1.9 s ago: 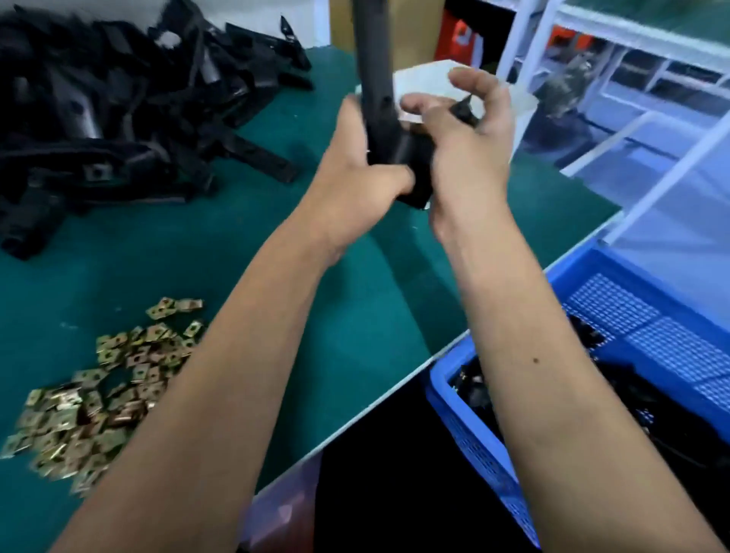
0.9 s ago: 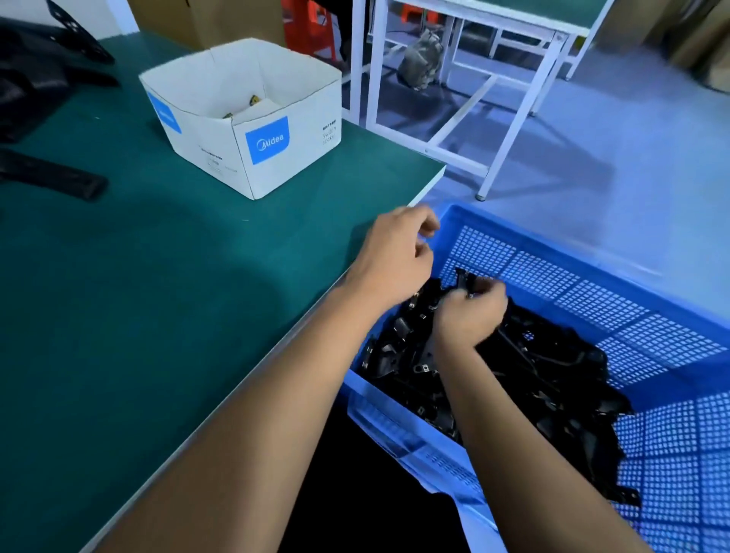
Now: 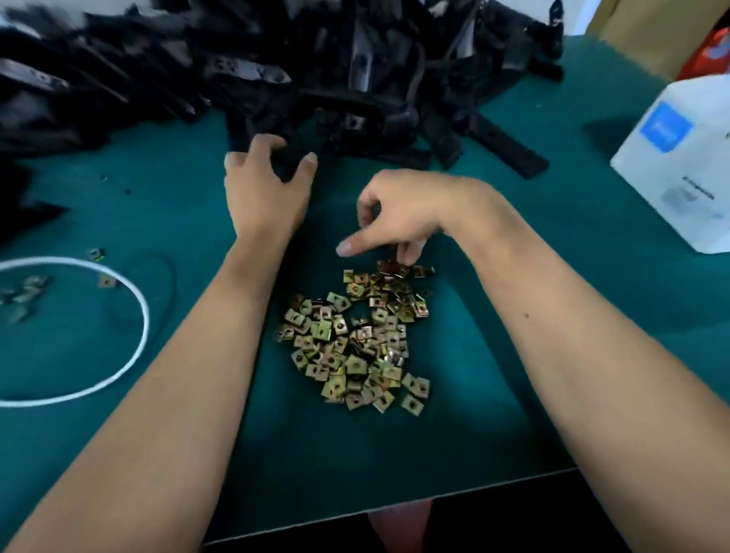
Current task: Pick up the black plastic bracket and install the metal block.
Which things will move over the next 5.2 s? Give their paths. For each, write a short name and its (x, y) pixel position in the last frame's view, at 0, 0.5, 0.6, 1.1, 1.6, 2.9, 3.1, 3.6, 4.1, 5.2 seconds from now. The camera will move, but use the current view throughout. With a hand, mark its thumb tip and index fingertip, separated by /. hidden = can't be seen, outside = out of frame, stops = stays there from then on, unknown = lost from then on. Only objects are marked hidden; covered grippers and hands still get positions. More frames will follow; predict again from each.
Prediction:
black plastic bracket: (287, 154) (323, 145) (315, 159) (326, 167) (315, 169) (332, 175) (335, 176) (340, 180) (342, 182) (347, 181)
small brass metal clip: hidden (346, 243) (355, 221) (354, 198) (363, 193) (381, 168) (378, 167) (382, 162) (384, 163) (385, 168)
left hand: (308, 158)/(283, 148) (347, 176)/(345, 195) (338, 166)/(332, 180) (343, 170)/(332, 154) (288, 142)/(282, 147) (359, 188)/(331, 132) (364, 193)/(341, 133) (368, 198)/(351, 133) (373, 200)/(353, 132) (376, 205)/(360, 134)
right hand: (335, 251)/(367, 238) (349, 242)/(356, 236) (358, 216)/(357, 209) (362, 202)/(359, 203) (369, 197)/(357, 189) (389, 174)/(383, 161) (387, 173)/(385, 165) (390, 169)/(387, 164) (390, 169)/(389, 164) (389, 177)/(404, 162)

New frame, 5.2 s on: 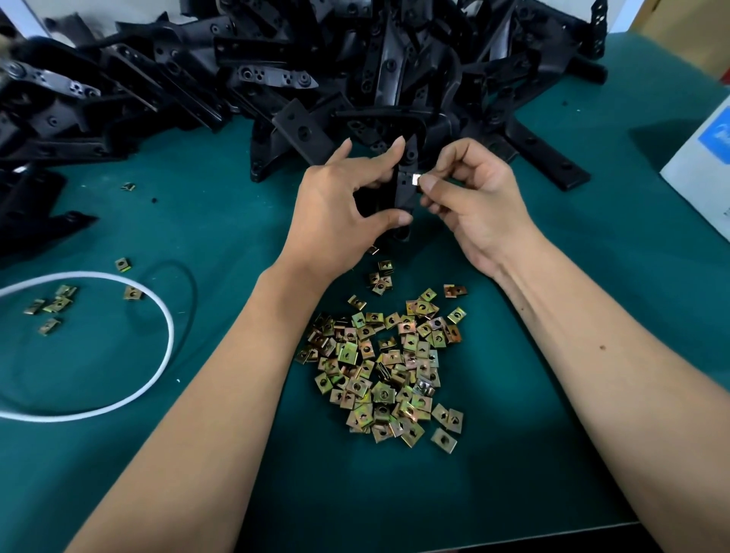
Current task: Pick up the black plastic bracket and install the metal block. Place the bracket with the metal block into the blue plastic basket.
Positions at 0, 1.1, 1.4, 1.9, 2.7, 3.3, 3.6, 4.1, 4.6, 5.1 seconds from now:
black plastic bracket: (376, 194) (328, 183) (327, 184) (351, 190) (360, 192) (369, 195) (384, 189) (631, 176) outside outside
small brass metal clip: (416, 180) (336, 161) (339, 164) (370, 160) (381, 163) (390, 167) (390, 165) hidden hidden hidden
small brass metal clip: hidden (369, 250) (377, 225) (408, 179) (400, 194) (396, 203) (400, 199) hidden hidden hidden
left hand: (407, 219)/(391, 144) (349, 174)/(311, 146) (361, 188)/(339, 149) (390, 215)/(347, 141) (398, 220)/(356, 143) (412, 229)/(368, 139) (412, 222)/(366, 140) (603, 229)/(627, 112) outside outside
right hand: (421, 189)/(438, 175) (366, 256)/(363, 244) (381, 225)/(390, 216) (413, 183)/(406, 181) (406, 194)/(404, 189) (402, 201)/(413, 187) (406, 194)/(409, 170) (603, 179)/(639, 140) outside outside

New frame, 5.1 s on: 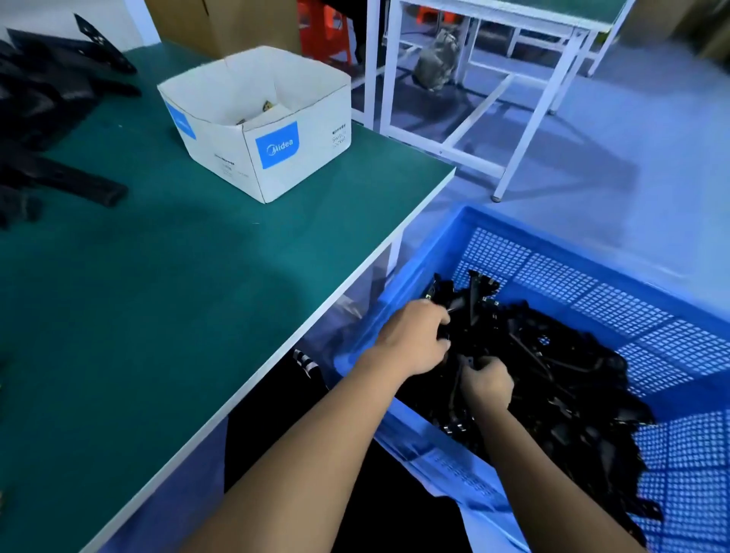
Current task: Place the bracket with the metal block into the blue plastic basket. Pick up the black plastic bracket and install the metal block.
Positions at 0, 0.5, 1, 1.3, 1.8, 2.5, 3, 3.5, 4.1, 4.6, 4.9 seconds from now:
left hand: (446, 338)/(445, 316) (302, 181)/(312, 150) outside outside outside outside outside outside outside outside outside
right hand: (464, 364)/(472, 367) (309, 215)/(310, 212) outside outside outside outside outside outside outside outside outside

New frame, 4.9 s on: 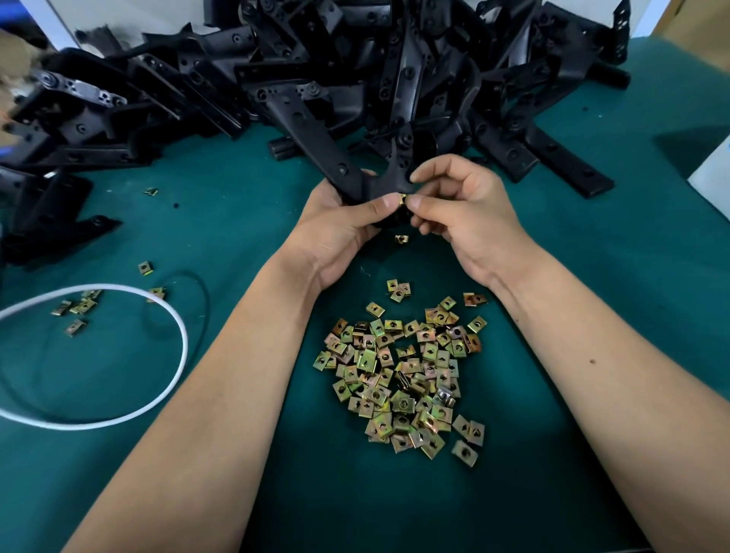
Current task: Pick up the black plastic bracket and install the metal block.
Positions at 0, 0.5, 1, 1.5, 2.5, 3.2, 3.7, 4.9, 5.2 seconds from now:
black plastic bracket: (356, 180) (324, 174) (306, 172) (337, 172) (342, 181) (348, 180) (353, 181) stops
small brass metal clip: (404, 200) (377, 185) (362, 183) (386, 191) (380, 203) (385, 208) stops
small brass metal clip: (401, 238) (401, 238) (408, 209) (416, 176) stops
left hand: (395, 206)/(392, 183) (373, 194)/(358, 173) (349, 169)/(335, 166) (377, 180)/(356, 163) (378, 190)/(361, 172) (383, 195)/(367, 176) (387, 198)/(372, 175) (394, 194)/(379, 183) (391, 194)/(379, 183)
right hand: (408, 205)/(415, 182) (405, 195)/(406, 194) (395, 217)/(404, 218) (418, 187)/(415, 170) (417, 191)/(409, 174) (424, 175)/(419, 181) (419, 177)/(414, 186) stops

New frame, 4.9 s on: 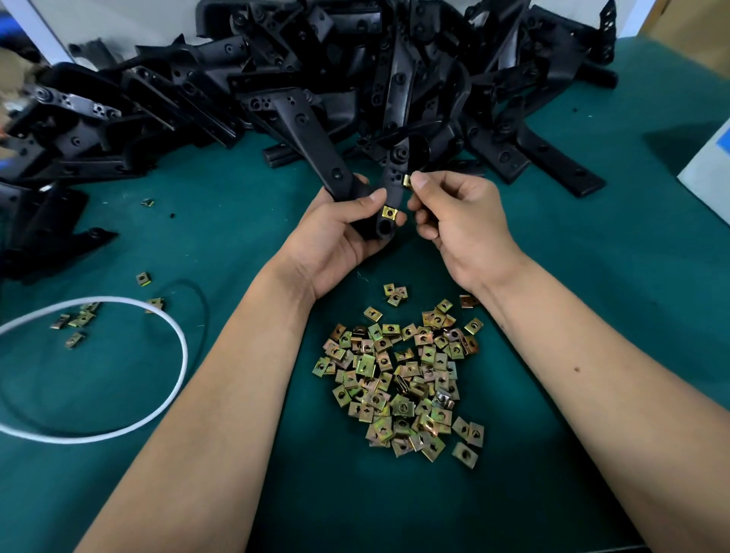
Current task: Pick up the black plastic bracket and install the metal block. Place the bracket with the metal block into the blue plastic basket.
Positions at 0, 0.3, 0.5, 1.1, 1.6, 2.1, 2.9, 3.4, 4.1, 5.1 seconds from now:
black plastic bracket: (351, 192) (351, 190) (350, 190) (355, 189) (356, 188) (354, 190) (357, 190) (378, 178) outside outside
left hand: (388, 199)/(373, 188) (385, 199)/(373, 188) (383, 198)/(376, 192) (388, 199)/(381, 189) (394, 203)/(393, 192) (391, 204)/(384, 191) (386, 197)/(373, 183) (414, 218)/(396, 184) outside outside
right hand: (413, 181)/(409, 192) (413, 182)/(408, 195) (413, 181)/(408, 192) (413, 181)/(408, 188) (413, 183)/(413, 198) (406, 178)/(406, 196) (413, 187)/(406, 199) (417, 161)/(421, 195) outside outside

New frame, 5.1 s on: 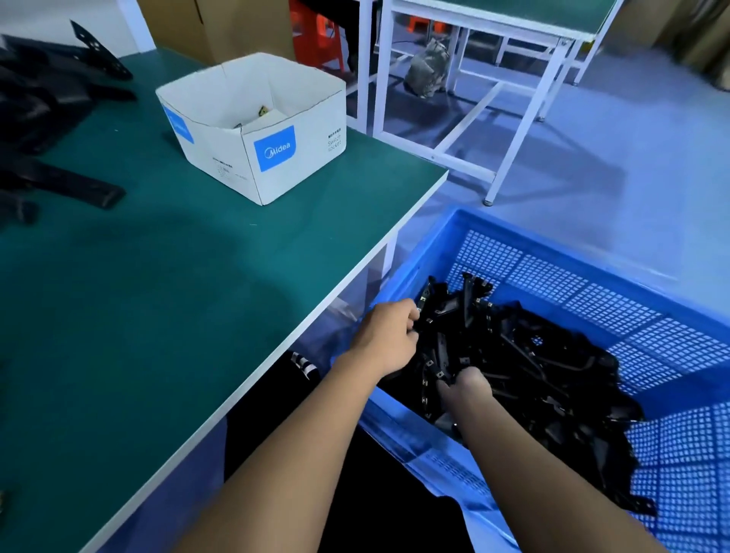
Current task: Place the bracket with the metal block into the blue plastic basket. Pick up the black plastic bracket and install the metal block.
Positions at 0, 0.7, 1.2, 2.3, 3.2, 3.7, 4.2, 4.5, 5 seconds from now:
left hand: (409, 332)/(415, 320) (96, 189)/(95, 166) outside outside outside outside outside outside outside
right hand: (457, 373)/(454, 371) (155, 209)/(159, 217) outside outside outside outside outside outside outside

